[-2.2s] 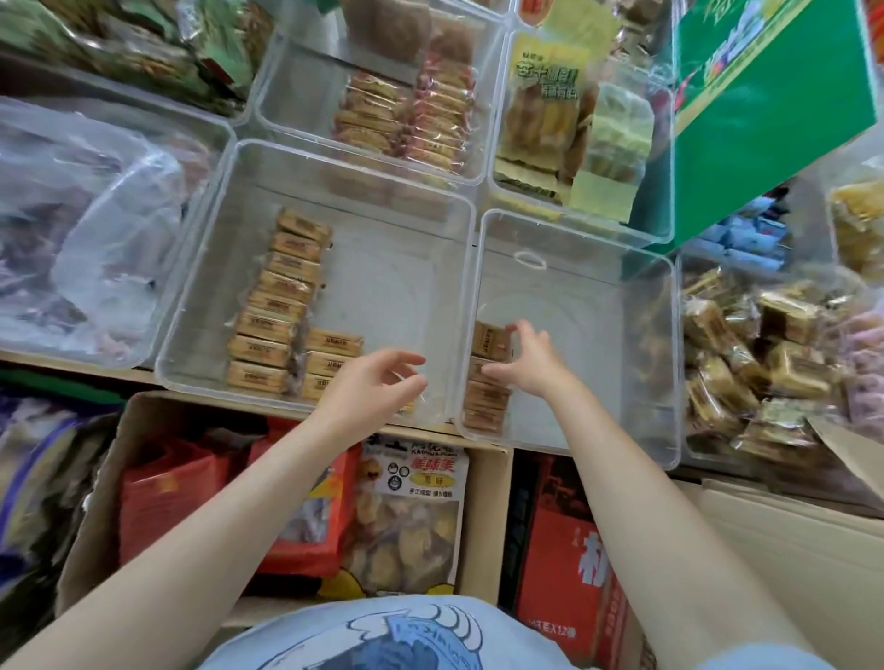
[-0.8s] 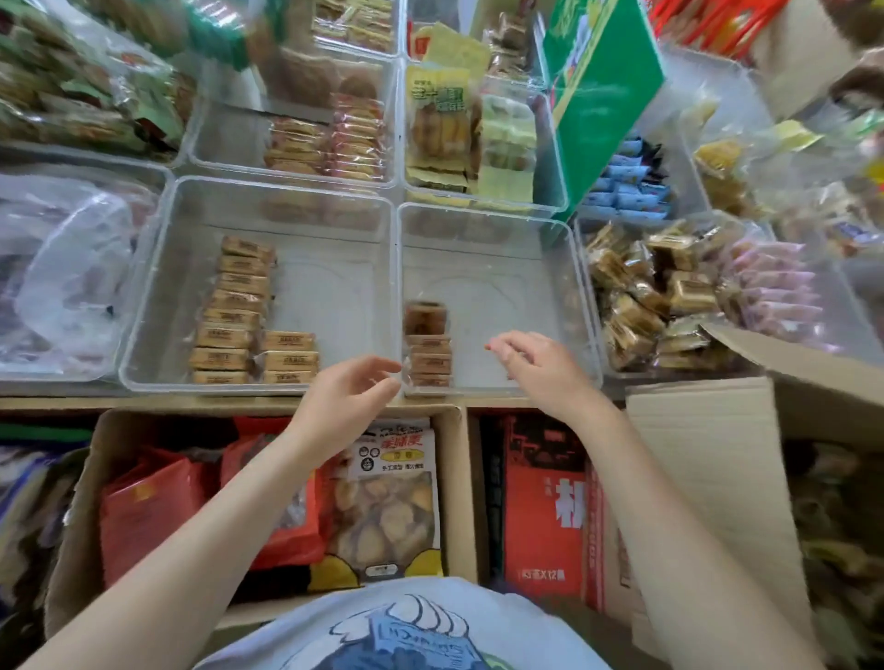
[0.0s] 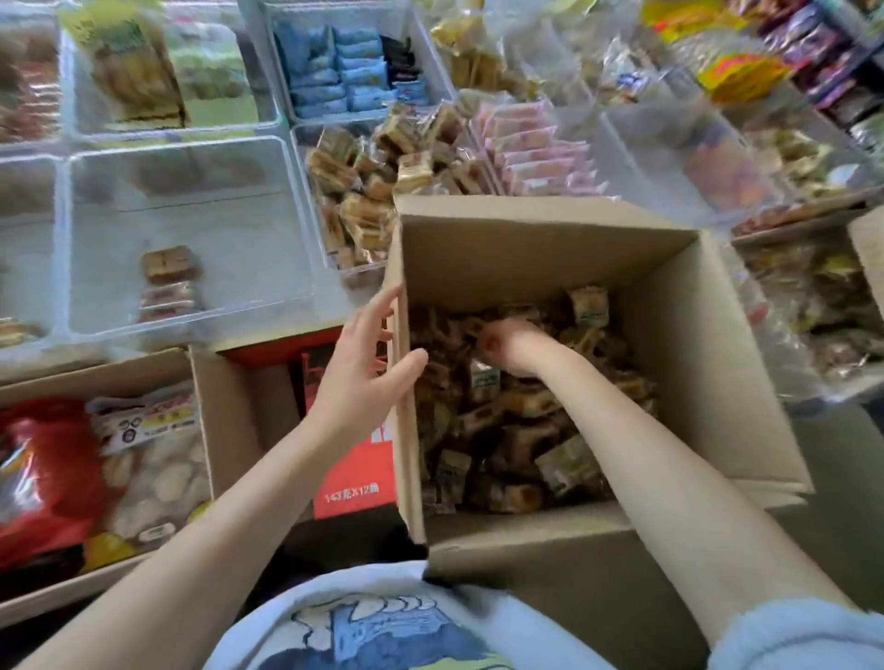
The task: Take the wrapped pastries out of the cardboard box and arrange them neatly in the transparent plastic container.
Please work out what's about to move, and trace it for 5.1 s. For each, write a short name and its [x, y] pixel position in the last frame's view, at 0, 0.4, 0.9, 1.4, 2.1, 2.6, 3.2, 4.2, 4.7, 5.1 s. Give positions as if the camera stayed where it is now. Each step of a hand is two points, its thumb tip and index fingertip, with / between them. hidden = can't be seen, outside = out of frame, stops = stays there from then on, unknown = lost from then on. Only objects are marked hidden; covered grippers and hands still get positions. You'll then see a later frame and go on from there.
cardboard box with flaps: [566, 394] [566, 383] [555, 347] [555, 347] [555, 347] [555, 347] [555, 347] [576, 386] [585, 352] [585, 352]
yellow wrapped pastry with green label: hidden hidden [325, 264] outside [41, 339] stops
brown wrapped pastry: hidden hidden hidden hidden hidden hidden hidden [447, 315] [281, 208] [134, 233]
left hand: [421, 346]/[402, 277] [419, 347]/[399, 278] [308, 277]/[308, 255] outside outside [0, 353]/[30, 361] [305, 348]/[318, 312] [431, 358]/[430, 290] [212, 304]/[181, 251] [114, 295]/[70, 250]
right hand: [480, 350]/[482, 352] [480, 376]/[477, 364] [356, 287]/[361, 274] outside [49, 321]/[72, 325] [12, 252]/[38, 268] [456, 242]/[453, 250] [440, 337]/[455, 307] [260, 192]/[285, 195] [136, 237]/[150, 222]

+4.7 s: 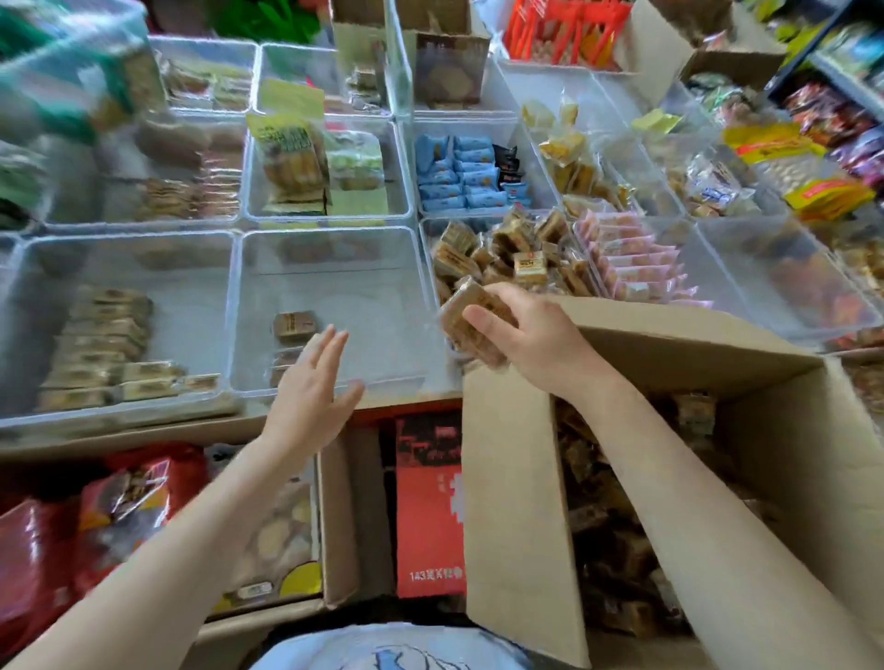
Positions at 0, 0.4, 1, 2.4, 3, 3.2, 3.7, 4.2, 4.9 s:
cardboard box with flaps: [677, 483] [677, 483] [677, 483] [677, 483] [655, 491] [657, 487] [657, 489] [667, 434] [667, 434]
brown wrapped pastry: [474, 321] [305, 310] [291, 319] stops
brown wrapped pastry: hidden hidden hidden hidden hidden hidden [545, 416] [461, 305] [307, 290]
left hand: [361, 380]/[341, 329] [270, 358]/[240, 315] [272, 367]/[242, 319] [341, 379]/[340, 358] [553, 455]/[559, 404] [552, 451]/[560, 400] [558, 452]/[565, 401] [388, 377]/[379, 335] [261, 348]/[229, 304]
right hand: [462, 307]/[467, 304] [304, 313]/[313, 300] [288, 334]/[307, 298] [395, 309]/[384, 320] [564, 411]/[559, 410] [525, 457]/[524, 446] [561, 408]/[557, 421] [481, 265]/[456, 290] [303, 287]/[311, 279]

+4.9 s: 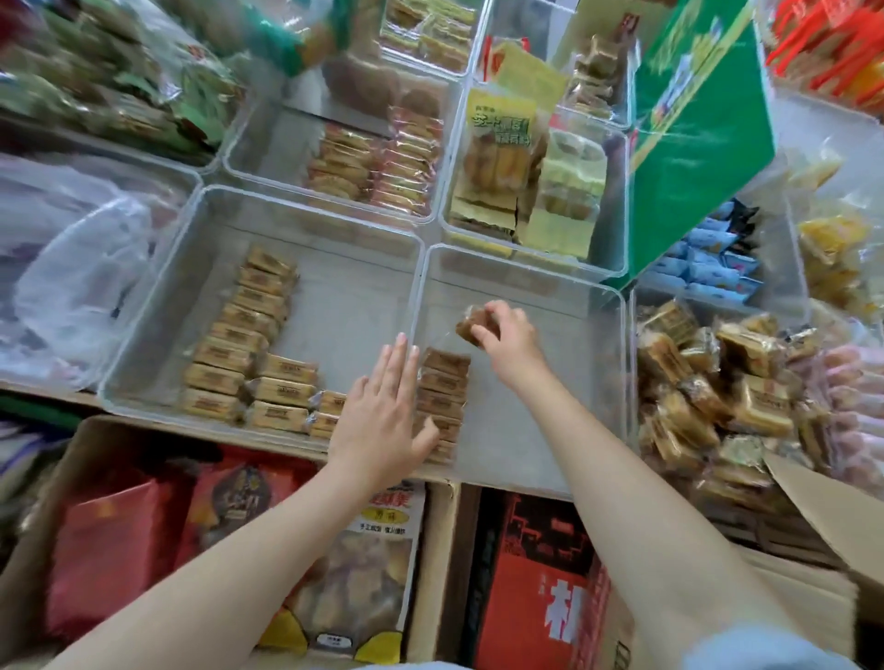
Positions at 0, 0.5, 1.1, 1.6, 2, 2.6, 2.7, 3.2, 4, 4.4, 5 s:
cardboard box with flaps: [808, 587] [808, 587] [808, 587] outside outside outside stops
brown wrapped pastry: [474, 326] [435, 343] [455, 326] stops
yellow wrapped pastry with green label: hidden hidden hidden hidden hidden [825, 638] [782, 628] [398, 477] [350, 381] [332, 381] [340, 384]
left hand: [430, 413]/[407, 344] [428, 415]/[409, 345] [673, 597]/[668, 555] outside/[869, 664] outside outside outside [365, 461]/[378, 479] [226, 426]/[230, 410] [219, 429]/[230, 405] outside
right hand: [476, 328]/[483, 315] [443, 353]/[440, 328] [873, 583]/[828, 568] [767, 642]/[742, 614] [720, 638]/[696, 608] outside outside [396, 506]/[395, 504] [341, 373]/[347, 378] [319, 386]/[328, 378] outside

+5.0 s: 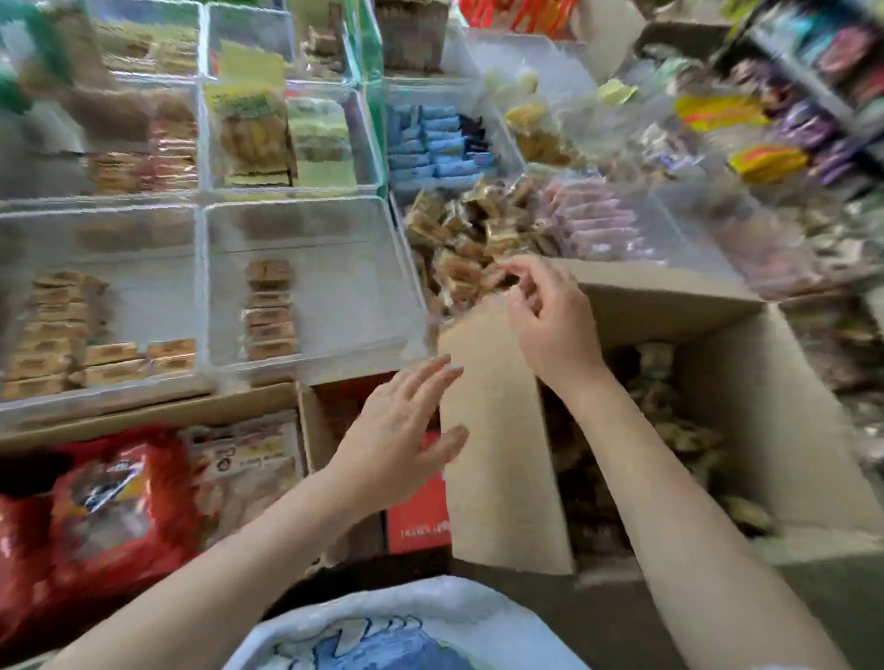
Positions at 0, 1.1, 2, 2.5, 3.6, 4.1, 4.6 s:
cardboard box with flaps: [649, 428] [630, 422] [622, 384] stops
brown wrapped pastry: hidden [589, 355] [264, 305] [270, 266] [257, 277] [252, 279] [258, 272]
left hand: [467, 426]/[462, 366] [567, 418]/[549, 373] [221, 302]/[222, 283] [244, 319]/[207, 276] [242, 326]/[216, 288] stops
right hand: [516, 287]/[502, 266] [596, 349]/[572, 339] [282, 318]/[283, 298] [281, 278]/[283, 264] [276, 283]/[269, 266] [251, 289]/[247, 271] [266, 283]/[256, 256]

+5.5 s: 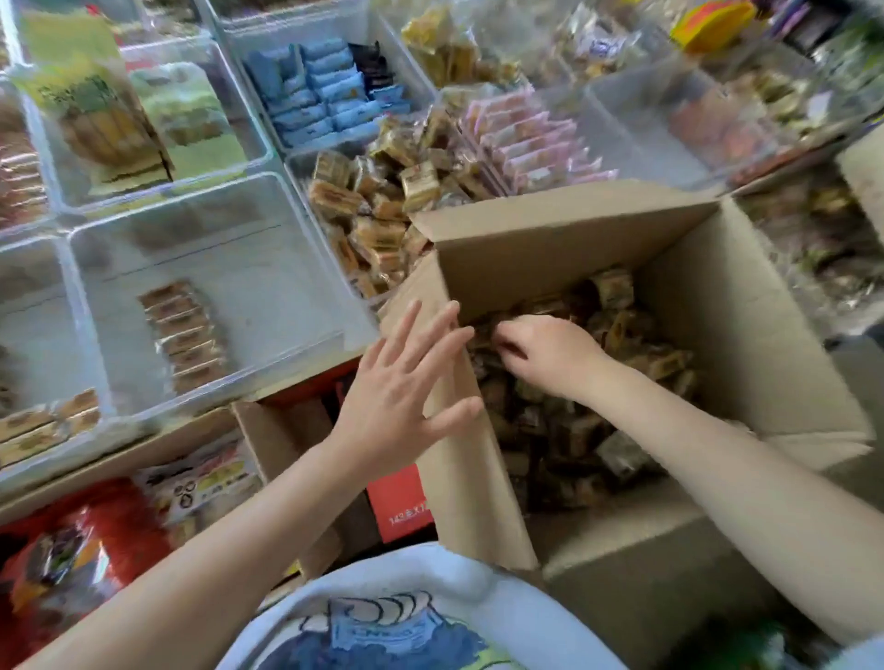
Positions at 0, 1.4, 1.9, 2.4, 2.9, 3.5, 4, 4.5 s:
cardboard box with flaps: [608, 373] [507, 373] [507, 373] [507, 373] [507, 373] [507, 373] [626, 393] [617, 377]
yellow wrapped pastry with green label: hidden [292, 313] [7, 363] [35, 400] [17, 402] stops
left hand: [478, 395]/[467, 329] [214, 397]/[224, 375] outside outside outside [204, 469]/[220, 417] [525, 454]/[515, 391] [521, 443]/[521, 407]
right hand: [499, 345]/[499, 346] [264, 276]/[268, 325] outside outside/[13, 395] outside/[2, 382] [310, 319]/[293, 331] [560, 396]/[551, 376] [542, 384]/[542, 377]

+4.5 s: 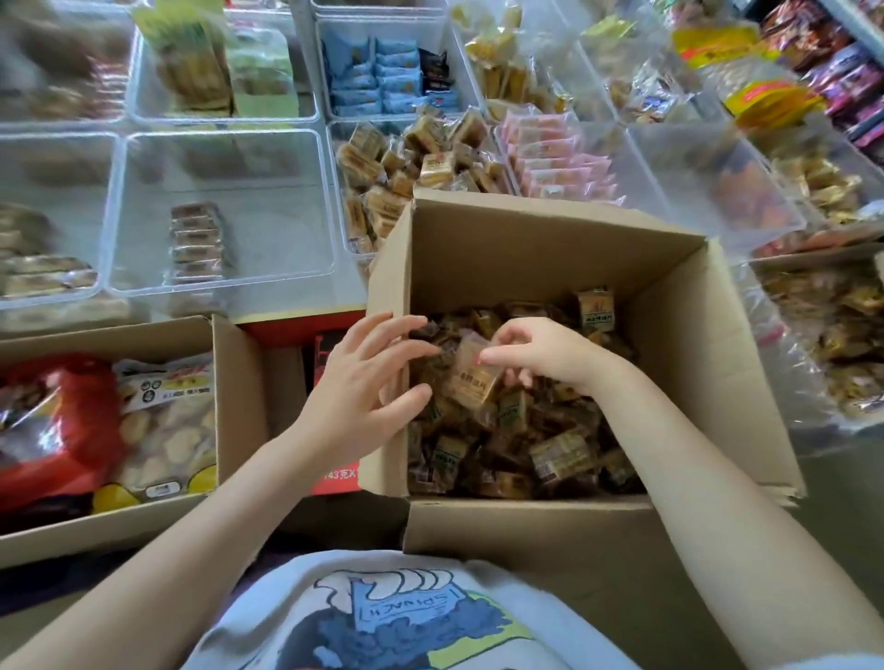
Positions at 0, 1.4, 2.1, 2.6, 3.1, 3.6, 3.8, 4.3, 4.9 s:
cardboard box with flaps: [559, 373] [566, 347] [566, 347] [566, 347] [566, 347] [555, 381] [557, 382] [541, 366] [541, 366]
brown wrapped pastry: [472, 370] [197, 177] [186, 197] [197, 196] stops
yellow wrapped pastry with green label: hidden hidden hidden hidden hidden hidden [500, 480] [492, 316] [23, 254]
left hand: [427, 379]/[443, 354] [140, 255]/[111, 208] [149, 265]/[125, 220] [168, 270]/[157, 221] [364, 394]/[401, 335] [396, 395]/[419, 370] [395, 393]/[416, 371] [364, 339]/[397, 305] [9, 253]/[17, 231]
right hand: [479, 353]/[487, 352] [205, 185]/[210, 168] [200, 212]/[189, 190] [176, 187]/[176, 198] [435, 324]/[440, 334] [479, 487]/[500, 479] [485, 481]/[500, 479] [505, 292]/[471, 262] [22, 249]/[56, 237]

